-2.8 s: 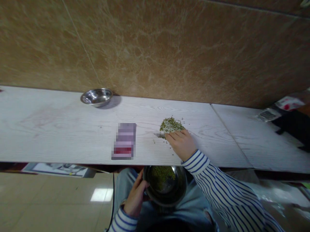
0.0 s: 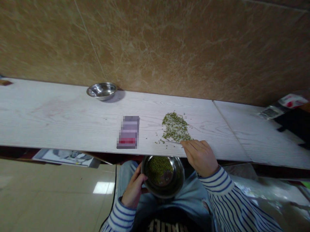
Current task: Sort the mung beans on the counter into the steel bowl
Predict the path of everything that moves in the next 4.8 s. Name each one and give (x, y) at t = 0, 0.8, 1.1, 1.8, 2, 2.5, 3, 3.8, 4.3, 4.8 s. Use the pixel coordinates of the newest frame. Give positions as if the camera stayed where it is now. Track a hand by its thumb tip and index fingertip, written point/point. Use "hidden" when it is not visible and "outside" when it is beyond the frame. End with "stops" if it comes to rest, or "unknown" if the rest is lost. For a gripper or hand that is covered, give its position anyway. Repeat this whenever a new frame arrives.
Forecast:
small knife: (178, 142) (175, 144) (176, 143) (173, 143) (173, 142) (171, 140) (171, 140) (169, 140) (169, 139) (167, 135)
right hand: (184, 147)/(180, 144) (181, 148)/(177, 145) (182, 148)/(178, 144) (178, 147)/(175, 144) (178, 146)/(175, 143) (176, 144)/(172, 140) (175, 143)/(172, 139) (174, 143)/(171, 139) (175, 143)/(172, 140) (171, 139)/(169, 136)

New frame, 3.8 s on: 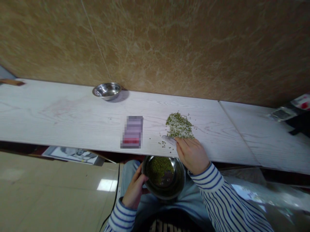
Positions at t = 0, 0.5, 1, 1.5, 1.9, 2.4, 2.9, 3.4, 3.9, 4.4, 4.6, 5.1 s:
large steel bowl: (164, 176) (162, 175) (161, 174) (159, 173) (154, 170) (156, 171) (164, 172) (169, 172) (168, 173) (165, 175) (171, 177) (176, 178)
small knife: (173, 140) (173, 140) (171, 135) (168, 136) (161, 137) (160, 145) (173, 141) (173, 148) (175, 157) (186, 152) (194, 154) (210, 155)
left hand: (148, 176)/(145, 162) (146, 177)/(143, 162) (145, 177)/(142, 162) (143, 175)/(140, 160) (138, 174)/(135, 159) (139, 174)/(137, 158) (147, 174)/(145, 157) (152, 173)/(150, 157) (152, 174)/(149, 157) (150, 179)/(147, 162) (154, 180)/(152, 163) (160, 179)/(158, 162)
right hand: (178, 143)/(175, 140) (179, 144)/(175, 140) (175, 140)/(173, 136) (172, 140)/(169, 136) (167, 140)/(164, 138) (166, 146)/(164, 147) (181, 146)/(176, 142) (180, 153)/(174, 149) (183, 162)/(177, 157) (193, 159)/(188, 154) (202, 161)/(197, 155) (218, 163)/(215, 156)

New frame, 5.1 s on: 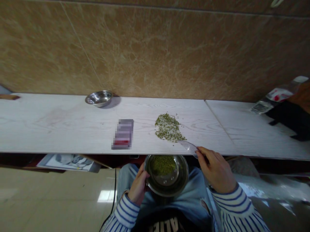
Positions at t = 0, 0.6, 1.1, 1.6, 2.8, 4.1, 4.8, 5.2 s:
large steel bowl: (166, 174) (169, 173) (168, 171) (167, 170) (169, 170) (172, 173) stops
small knife: (192, 148) (195, 147) (195, 144) (183, 145) (181, 138) (184, 145) (184, 146) (189, 140)
left hand: (150, 176)/(150, 161) (154, 172)/(152, 159) (154, 169)/(151, 158) (153, 166)/(150, 157) (155, 168)/(152, 158) (157, 173)/(154, 160) stops
right hand: (199, 154)/(196, 149) (201, 152)/(198, 150) (199, 147)/(197, 146) (189, 146)/(185, 146) (186, 141)/(182, 139) (189, 148)/(185, 146) (188, 149)/(185, 147) (194, 143)/(190, 141)

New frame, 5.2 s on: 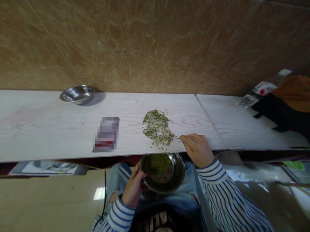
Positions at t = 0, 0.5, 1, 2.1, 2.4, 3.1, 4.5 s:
large steel bowl: (163, 171) (165, 173) (168, 173) (171, 173) (171, 173) (168, 172) (167, 172)
small knife: (178, 138) (185, 140) (183, 136) (191, 151) (186, 152) (182, 150) (179, 150)
left hand: (147, 174)/(145, 160) (149, 175)/(148, 160) (151, 176)/(149, 160) (155, 175)/(153, 159) (155, 175)/(152, 159) (152, 174)/(150, 159) (151, 174)/(149, 158)
right hand: (183, 141)/(178, 138) (189, 144)/(186, 141) (188, 140)/(185, 137) (198, 158)/(194, 153) (192, 159)/(187, 154) (187, 155)/(183, 151) (184, 155)/(181, 151)

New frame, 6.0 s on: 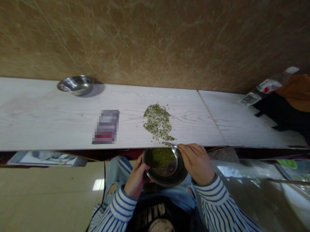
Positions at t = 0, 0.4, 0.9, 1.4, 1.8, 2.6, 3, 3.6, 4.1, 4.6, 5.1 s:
large steel bowl: (165, 166) (164, 166) (163, 164) (163, 165) (161, 165) (159, 164) (159, 164) (155, 163) (150, 165) (150, 167) (153, 168)
small knife: (176, 146) (173, 145) (170, 145) (169, 148) (166, 142) (165, 140) (166, 139) (164, 140) (160, 138) (156, 148) (170, 147)
left hand: (149, 167)/(148, 152) (148, 167)/(146, 152) (147, 167)/(145, 151) (147, 167)/(145, 152) (145, 167)/(143, 152) (143, 166)/(141, 152) (143, 166)/(142, 152) (139, 167)/(137, 152) (133, 168)/(131, 153) (132, 170)/(132, 154) (135, 173)/(133, 157)
right hand: (181, 150)/(177, 147) (179, 150)/(175, 146) (176, 150)/(172, 146) (175, 151)/(171, 147) (172, 147)/(168, 142) (171, 143)/(168, 140) (171, 142)/(168, 138) (169, 142)/(166, 139) (165, 141)/(162, 138) (163, 150)/(158, 147) (176, 151)/(172, 147)

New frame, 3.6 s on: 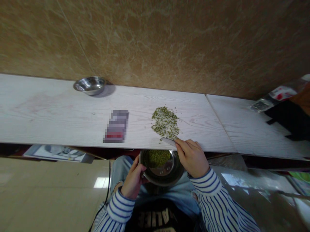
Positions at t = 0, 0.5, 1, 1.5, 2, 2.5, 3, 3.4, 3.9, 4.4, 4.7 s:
small knife: (172, 142) (168, 140) (165, 150) (178, 150) (186, 147) (179, 137) (171, 127) (171, 120) (164, 126) (164, 132) (165, 136)
left hand: (146, 167)/(144, 153) (140, 169)/(138, 154) (140, 171)/(139, 155) (141, 174)/(140, 158) (141, 172)/(140, 157) (146, 168)/(144, 155) (148, 165)/(146, 153) (146, 164)/(144, 152) (144, 165)/(142, 153) stops
right hand: (178, 145)/(174, 142) (173, 144)/(170, 141) (171, 152)/(166, 149) (184, 154)/(181, 150) (192, 151)/(188, 147) (184, 137)/(179, 136) (174, 126)/(170, 126) (174, 122)/(172, 119) (169, 127)/(165, 126) (169, 134)/(164, 133) (171, 137)/(166, 136)

